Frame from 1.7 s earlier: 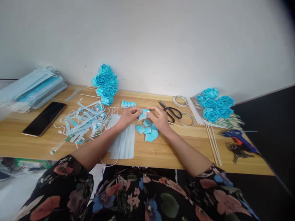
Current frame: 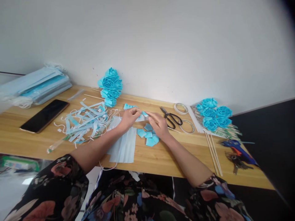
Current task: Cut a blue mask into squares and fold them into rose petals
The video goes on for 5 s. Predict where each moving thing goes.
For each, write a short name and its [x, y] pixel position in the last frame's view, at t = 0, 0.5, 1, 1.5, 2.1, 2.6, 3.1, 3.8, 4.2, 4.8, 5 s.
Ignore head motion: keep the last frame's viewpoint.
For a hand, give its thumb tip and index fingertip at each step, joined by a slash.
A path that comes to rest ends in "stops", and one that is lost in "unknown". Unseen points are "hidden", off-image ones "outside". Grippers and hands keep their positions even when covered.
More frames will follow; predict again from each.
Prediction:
left hand: [142, 111]/[140, 115] [145, 112]/[142, 116] [148, 115]/[147, 118] [147, 116]/[144, 118] [146, 113]/[142, 119] [148, 114]/[144, 119] [149, 115]/[146, 119] [147, 113]/[142, 118] [143, 111]/[141, 114] [145, 112]/[143, 116] [146, 113]/[143, 117]
right hand: [148, 118]/[144, 113] [150, 116]/[149, 112] [151, 115]/[150, 116] [153, 113]/[153, 107] [150, 115]/[150, 116] [151, 114]/[148, 111] [149, 116]/[149, 115] [151, 117]/[145, 115] [154, 113]/[151, 109] [146, 117]/[146, 119] [146, 118]/[145, 119]

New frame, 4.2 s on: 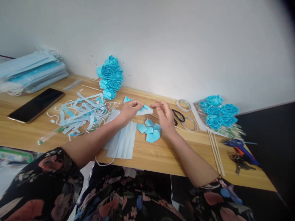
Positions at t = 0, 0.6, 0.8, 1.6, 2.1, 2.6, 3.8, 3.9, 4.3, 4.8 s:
small blue mask fabric square (petal): [145, 110] [146, 111] [146, 111] [147, 112] [148, 112] [151, 109] [150, 109] [150, 109] [143, 101] [147, 103]
left hand: [145, 104]/[142, 108] [147, 105]/[144, 110] [148, 106]/[145, 111] [151, 110]/[145, 111] [151, 109]/[145, 112] [151, 109]/[146, 113] [150, 108]/[145, 111] [151, 108]/[145, 112] [143, 99]/[139, 105] [146, 103]/[142, 107]
right hand: [156, 107]/[153, 102] [148, 111]/[147, 114] [147, 112]/[146, 114] [147, 113]/[147, 116] [147, 113]/[147, 116] [150, 110]/[149, 112] [150, 109]/[150, 111] [149, 110]/[150, 112] [162, 102]/[160, 104] [155, 108]/[153, 100]

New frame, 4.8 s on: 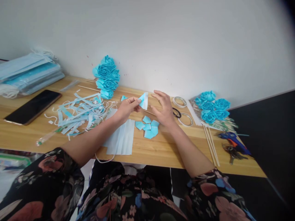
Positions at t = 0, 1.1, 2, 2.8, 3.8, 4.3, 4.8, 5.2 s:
left hand: [143, 100]/[139, 105] [146, 104]/[142, 107] [145, 105]/[140, 111] stops
right hand: [152, 105]/[150, 97] [146, 107]/[146, 100] [145, 108]/[145, 105] [146, 107]/[147, 100] [147, 106]/[149, 103] [147, 107]/[145, 103] [149, 105]/[145, 105] [152, 102]/[149, 101]

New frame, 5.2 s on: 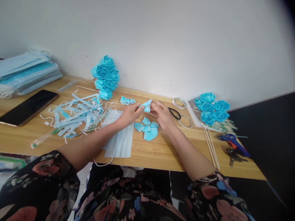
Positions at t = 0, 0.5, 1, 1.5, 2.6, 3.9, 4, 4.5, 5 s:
left hand: [144, 107]/[138, 112] [146, 109]/[140, 115] [145, 106]/[138, 112] [146, 106]/[138, 112] [146, 107]/[144, 109] [145, 109]/[142, 113] [147, 109]/[143, 113] [147, 108]/[144, 111] [148, 111]/[143, 111]
right hand: [152, 103]/[149, 102] [150, 106]/[151, 105] [151, 107]/[148, 107] [150, 108]/[147, 109] [149, 108]/[148, 103] [146, 110]/[145, 107] [146, 110]/[146, 108] [149, 108]/[150, 104] [148, 109]/[146, 103]

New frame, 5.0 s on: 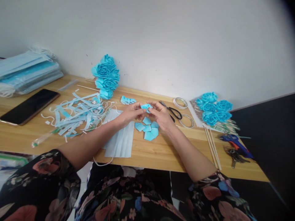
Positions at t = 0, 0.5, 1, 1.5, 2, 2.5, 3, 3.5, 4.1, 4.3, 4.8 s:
left hand: [149, 110]/[144, 111] [147, 106]/[142, 110] [148, 108]/[143, 110] [147, 106]/[142, 110] [146, 105]/[142, 110] [143, 106]/[140, 109] [146, 103]/[142, 109] [149, 107]/[144, 110] [148, 110]/[143, 110] [148, 109]/[143, 111] [150, 112]/[144, 113]

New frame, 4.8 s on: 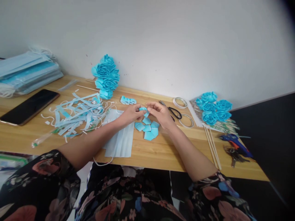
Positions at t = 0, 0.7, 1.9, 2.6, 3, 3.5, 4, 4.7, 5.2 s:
small blue mask fabric square (petal): [144, 110] [147, 108] [148, 110] [147, 107] [146, 107] [149, 105] [144, 107] [149, 103] [147, 99]
left hand: [150, 112]/[144, 113] [146, 110]/[140, 112] [148, 112]/[144, 113] [147, 108]/[143, 110] [145, 109]/[141, 111] [143, 102]/[142, 109] [144, 105]/[140, 107] [150, 104]/[145, 103] [148, 100]/[139, 103]
right hand: [147, 108]/[146, 105] [155, 102]/[151, 101] [151, 106]/[148, 101] [150, 107]/[148, 101] [153, 104]/[148, 101] [154, 105]/[150, 100] [157, 101]/[152, 99] [150, 106]/[148, 107] [150, 103]/[145, 103]

